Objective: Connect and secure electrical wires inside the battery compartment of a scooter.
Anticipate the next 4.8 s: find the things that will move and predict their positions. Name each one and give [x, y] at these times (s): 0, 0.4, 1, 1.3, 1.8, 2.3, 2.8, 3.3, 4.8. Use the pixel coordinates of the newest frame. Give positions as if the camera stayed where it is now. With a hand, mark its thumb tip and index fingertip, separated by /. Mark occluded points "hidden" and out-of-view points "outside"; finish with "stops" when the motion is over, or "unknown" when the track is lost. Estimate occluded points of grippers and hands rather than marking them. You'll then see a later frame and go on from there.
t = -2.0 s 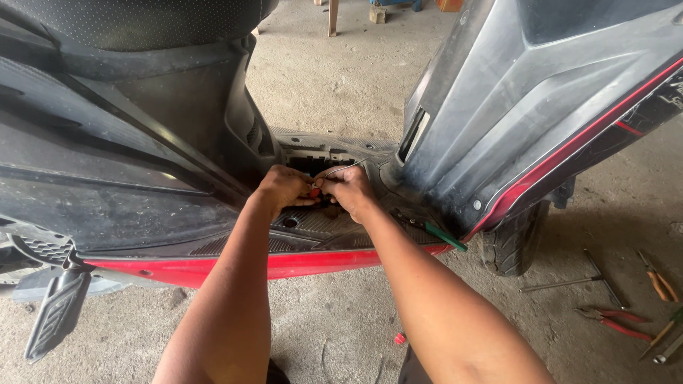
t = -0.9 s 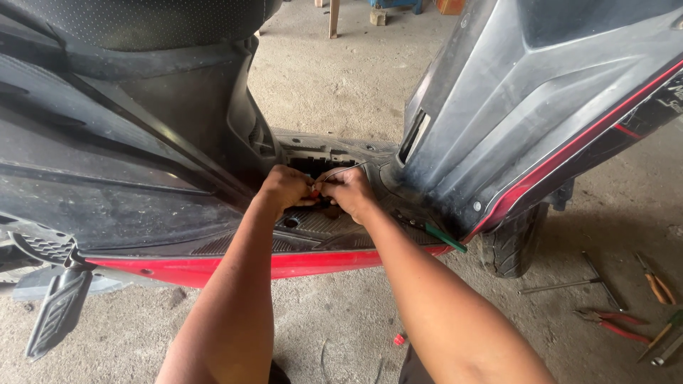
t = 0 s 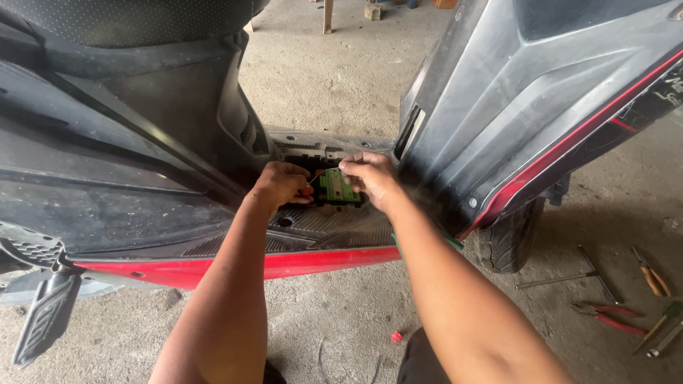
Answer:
thin white wire: [329, 170] [327, 179] [314, 158] [309, 161] [308, 157] [309, 159] stops
right hand: [343, 164]/[347, 161] [346, 176]/[340, 176] [326, 163]/[320, 167] [319, 167]/[319, 164] [318, 175]/[316, 170] stops

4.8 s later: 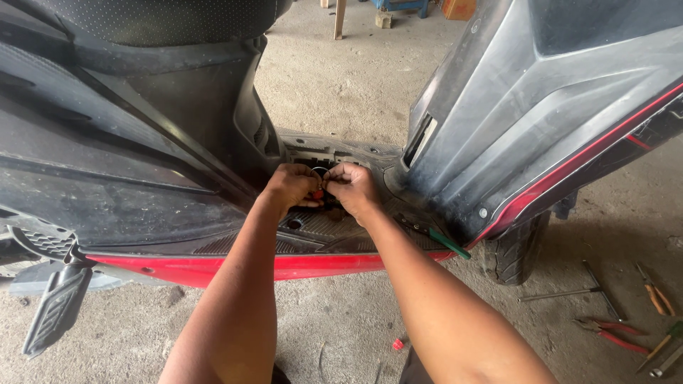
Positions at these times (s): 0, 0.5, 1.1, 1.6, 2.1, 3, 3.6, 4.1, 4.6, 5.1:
left hand: [320, 182]/[322, 183] [322, 177]/[322, 179] [322, 177]/[322, 177] [321, 176]/[321, 177] [319, 176]/[320, 178] [312, 166]/[315, 173] [315, 182]/[317, 177] [317, 176]/[314, 170] [302, 158]/[302, 154] [320, 174]/[319, 171]
right hand: [326, 185]/[324, 178] [328, 184]/[325, 177] [328, 183]/[325, 176] [328, 182]/[325, 176] [330, 175]/[329, 172] [340, 197]/[340, 194] [338, 189]/[336, 176] [331, 179]/[331, 178] [343, 183]/[337, 185] [341, 181]/[338, 186]

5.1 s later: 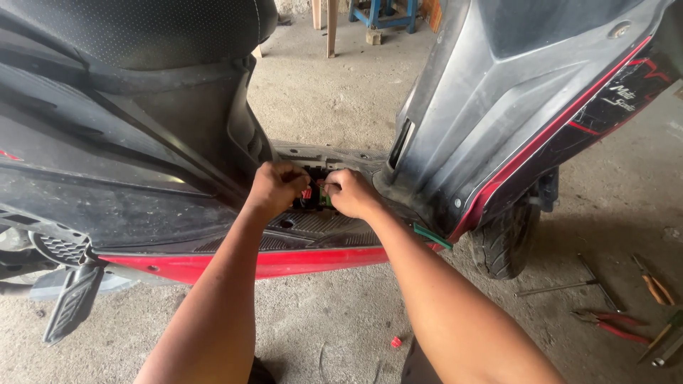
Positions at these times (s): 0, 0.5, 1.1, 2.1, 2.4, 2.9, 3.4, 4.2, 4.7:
left hand: [307, 181]/[307, 179] [309, 181]/[309, 181] [310, 183]/[310, 186] [311, 178]/[312, 180] [298, 173]/[299, 174] [315, 178]/[316, 175] [309, 174]/[309, 169] [298, 169]/[298, 164] [313, 174]/[311, 172]
right hand: [328, 188]/[326, 193] [326, 187]/[327, 189] [319, 191]/[319, 185] [330, 180]/[330, 177] [338, 178]/[334, 179] [329, 179]/[330, 178] [326, 180]/[327, 181] stops

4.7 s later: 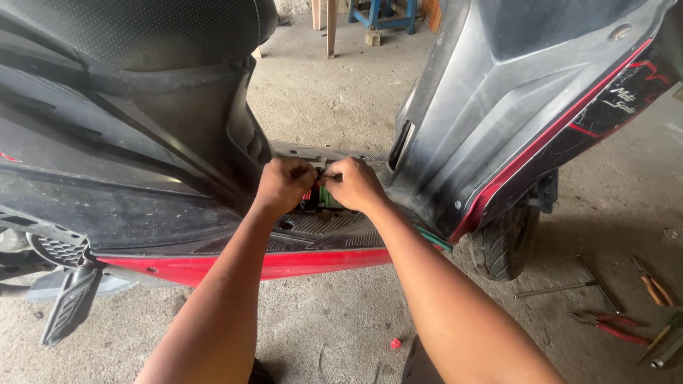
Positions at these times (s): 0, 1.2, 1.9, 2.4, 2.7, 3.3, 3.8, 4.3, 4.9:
left hand: [313, 174]/[311, 171] [310, 177]/[312, 177] [311, 176]/[313, 171] [312, 173]/[312, 170] [298, 168]/[299, 167] [313, 175]/[317, 175] [301, 161]/[302, 162] [307, 170]/[310, 172] [313, 176]/[315, 173]

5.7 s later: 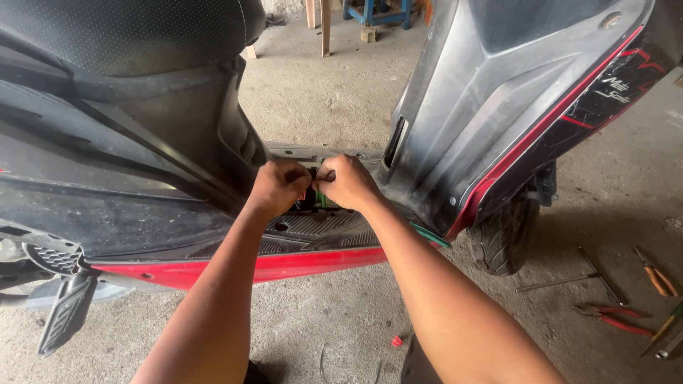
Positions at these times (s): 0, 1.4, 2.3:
left hand: [307, 181]/[306, 180] [307, 176]/[305, 175] [299, 165]/[301, 165]
right hand: [317, 187]/[321, 183] [319, 190]/[324, 187] [328, 178]/[325, 181]

